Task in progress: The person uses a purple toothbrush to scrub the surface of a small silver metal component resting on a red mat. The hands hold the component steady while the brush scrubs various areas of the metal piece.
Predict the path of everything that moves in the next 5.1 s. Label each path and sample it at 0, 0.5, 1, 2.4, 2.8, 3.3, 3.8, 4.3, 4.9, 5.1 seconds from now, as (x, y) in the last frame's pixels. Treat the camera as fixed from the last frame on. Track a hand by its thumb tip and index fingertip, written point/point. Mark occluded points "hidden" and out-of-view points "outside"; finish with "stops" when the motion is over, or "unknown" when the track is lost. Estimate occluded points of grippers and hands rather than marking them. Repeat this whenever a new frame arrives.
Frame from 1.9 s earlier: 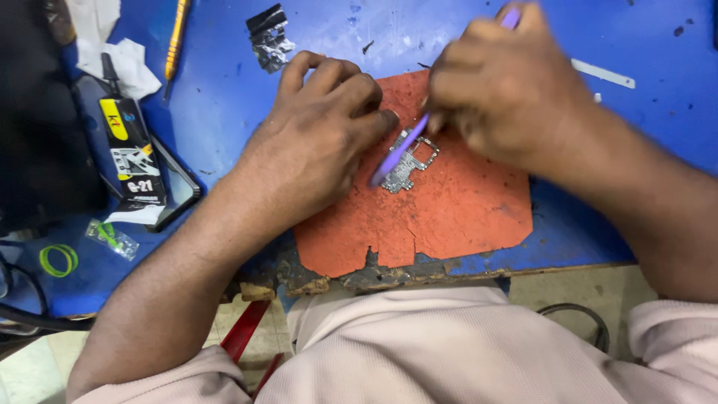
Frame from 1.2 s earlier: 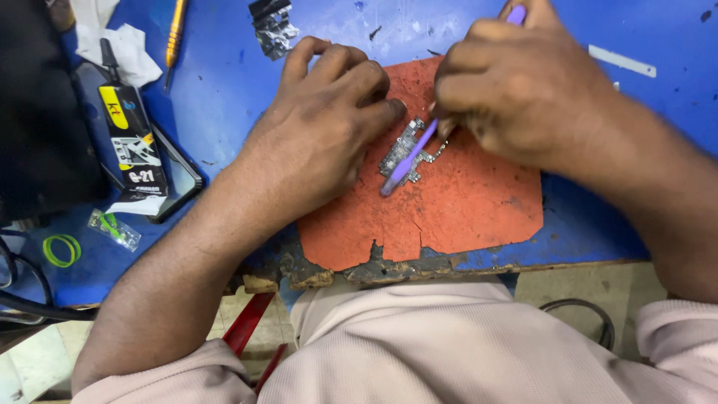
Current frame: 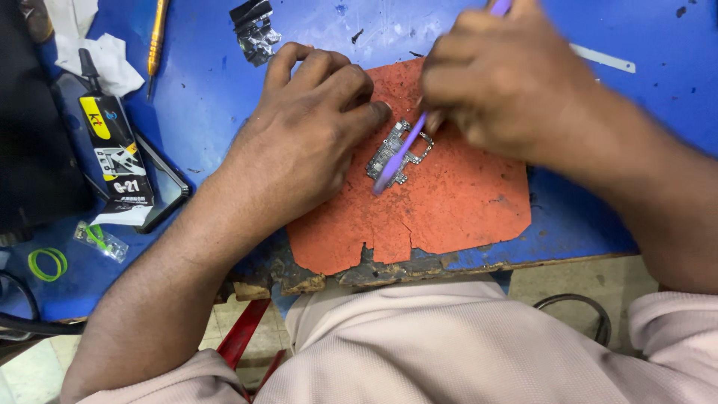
purple toothbrush: (427, 113) (442, 88) (422, 120) (428, 119) (444, 97) (426, 113) (450, 83) (429, 112) (426, 117) (450, 83)
right hand: (451, 108)/(449, 103) (447, 83)/(454, 79) (440, 114)/(439, 113) (452, 112)/(449, 108) (460, 91)/(448, 82) (445, 109)/(444, 107) (463, 70)/(464, 74) (455, 93)/(449, 92) (450, 113)/(450, 109) (465, 83)/(461, 74)

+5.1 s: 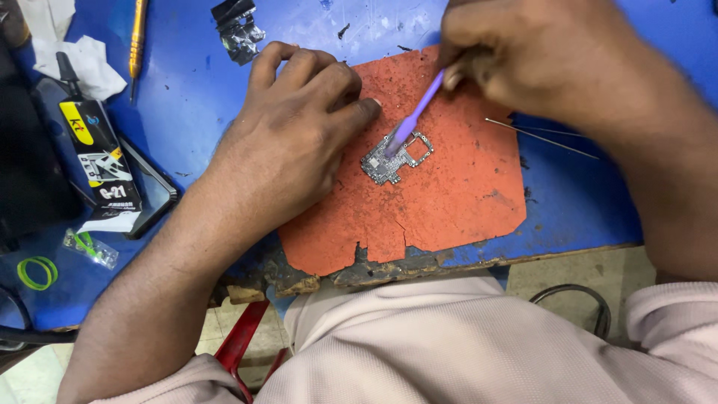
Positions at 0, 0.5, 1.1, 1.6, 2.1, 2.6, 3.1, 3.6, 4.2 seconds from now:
purple toothbrush: (442, 74) (424, 112) (425, 101) (443, 90) (420, 112) (444, 80) (418, 117) (444, 79) (436, 97)
right hand: (457, 74)/(453, 65) (447, 99)/(442, 103) (438, 91)/(437, 89) (473, 85)/(458, 74) (440, 105)/(434, 100) (462, 75)/(451, 67) (443, 112)/(436, 105) (467, 71)/(450, 67) (456, 86)/(442, 78)

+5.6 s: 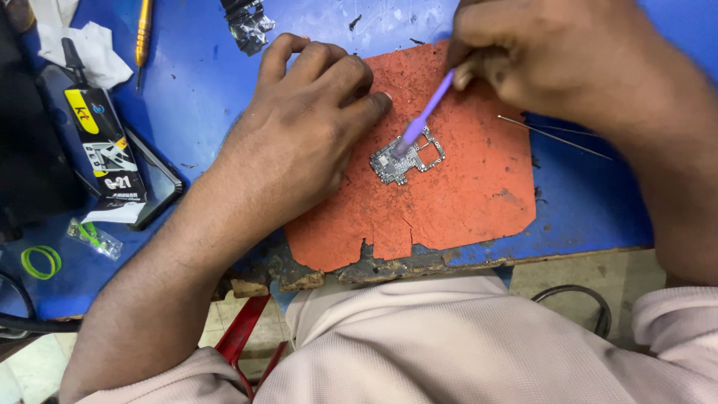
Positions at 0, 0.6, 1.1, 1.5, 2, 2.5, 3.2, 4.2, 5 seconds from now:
purple toothbrush: (451, 75) (448, 83) (433, 112) (448, 100) (436, 108) (460, 86) (458, 87) (466, 52) (459, 75)
left hand: (349, 134)/(373, 105) (348, 136)/(380, 103) (346, 135)/(379, 102) (345, 135)/(377, 102) (346, 138)/(381, 104) (348, 137)/(380, 105) (350, 139)/(374, 108) (398, 212)/(383, 126) (388, 184)/(375, 116)
right hand: (467, 62)/(464, 63) (474, 73)/(462, 70) (462, 108)/(449, 101) (473, 98)/(458, 87) (452, 97)/(449, 95) (482, 86)/(479, 72) (471, 85)/(471, 71) (493, 18)/(479, 23) (486, 51)/(471, 50)

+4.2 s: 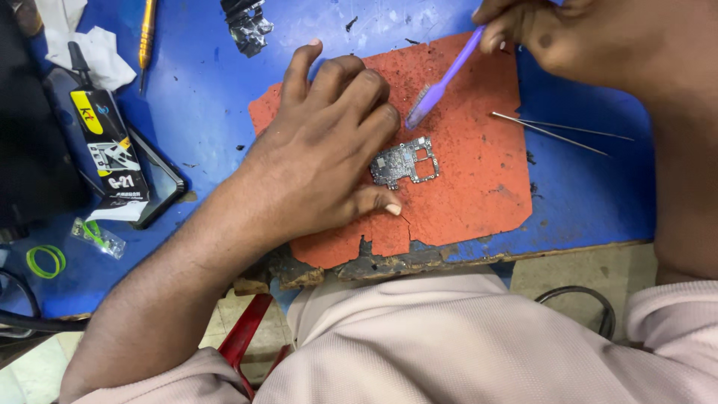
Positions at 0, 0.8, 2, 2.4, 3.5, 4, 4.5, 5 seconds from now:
purple toothbrush: (469, 47) (461, 71) (447, 76) (441, 86) (470, 104) (522, 175) (589, 195) (541, 191)
small silver circuit board: (402, 162) (394, 143) (397, 159) (397, 158) (422, 177) (484, 215) (519, 243) (497, 228)
left hand: (400, 211)/(384, 123) (389, 182)/(376, 113) (367, 197)/(399, 124) (367, 199)/(403, 123) (389, 210)/(422, 136) (452, 244)/(512, 167) (482, 271)/(537, 212) (467, 260)/(530, 184)
right hand: (496, 12)/(482, 17) (489, 46)/(474, 45) (455, 75)/(464, 62) (462, 97)/(459, 81) (502, 102)/(486, 100) (546, 176)/(538, 174) (590, 192)/(592, 194) (555, 198)/(556, 186)

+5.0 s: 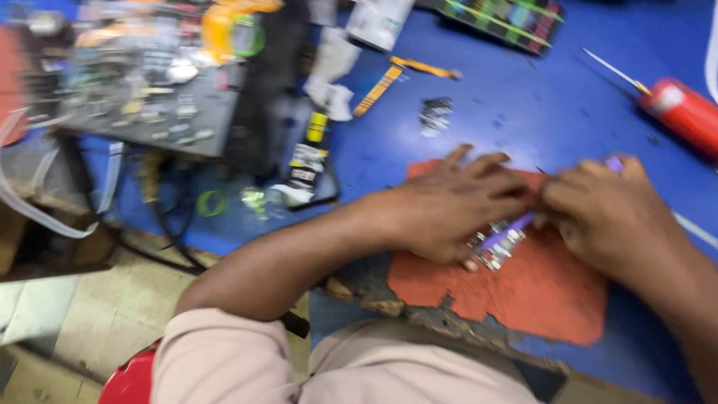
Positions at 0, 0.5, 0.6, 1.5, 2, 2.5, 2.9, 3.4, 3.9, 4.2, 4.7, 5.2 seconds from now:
purple toothbrush: (538, 212) (470, 117) (449, 141) (448, 117) (458, 99) (456, 115) (463, 109) (457, 119) (452, 127) (453, 126) (462, 109) (443, 131)
small silver circuit board: (498, 242) (419, 186) (417, 184) (413, 172) stops
left hand: (468, 272)/(530, 203) (389, 221)/(419, 149) (393, 223)/(424, 142) (378, 199)/(415, 118) (374, 197)/(407, 131) (374, 196)/(409, 137) (376, 195)/(411, 140) (373, 194)/(410, 139) (372, 189)/(408, 139) (373, 193)/(408, 140) (372, 195)/(410, 141) (374, 199)/(412, 140)
right hand: (552, 220)/(553, 208) (482, 126)/(475, 125) (479, 133)/(469, 136) (474, 103)/(471, 109) (481, 102)/(473, 100) (480, 111)/(472, 107) (490, 108)/(476, 106) (482, 111)/(470, 109) (479, 124)/(468, 122) (481, 126)/(472, 125) (484, 107)/(472, 103) (475, 117)/(465, 120)

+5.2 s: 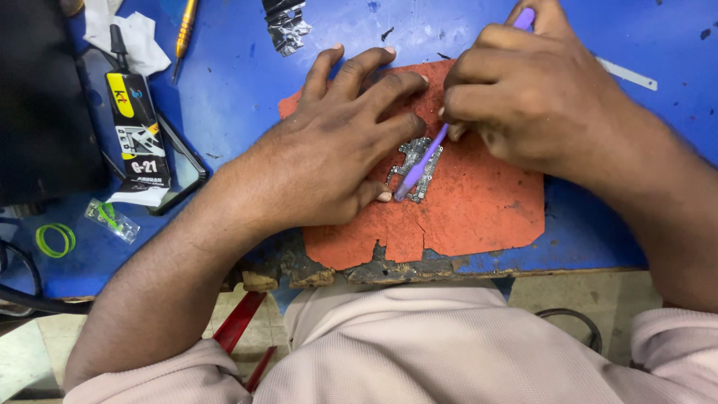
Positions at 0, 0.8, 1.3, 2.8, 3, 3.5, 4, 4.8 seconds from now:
purple toothbrush: (450, 121) (467, 92) (458, 115) (453, 134) (471, 103) (457, 126) (467, 98) (464, 101)
right hand: (484, 107)/(473, 111) (483, 94)/(483, 90) (494, 100)/(478, 103) (492, 128)/(478, 127) (505, 110)/(485, 100) (497, 121)/(475, 113) (493, 99)/(488, 97) (485, 94)/(480, 93)

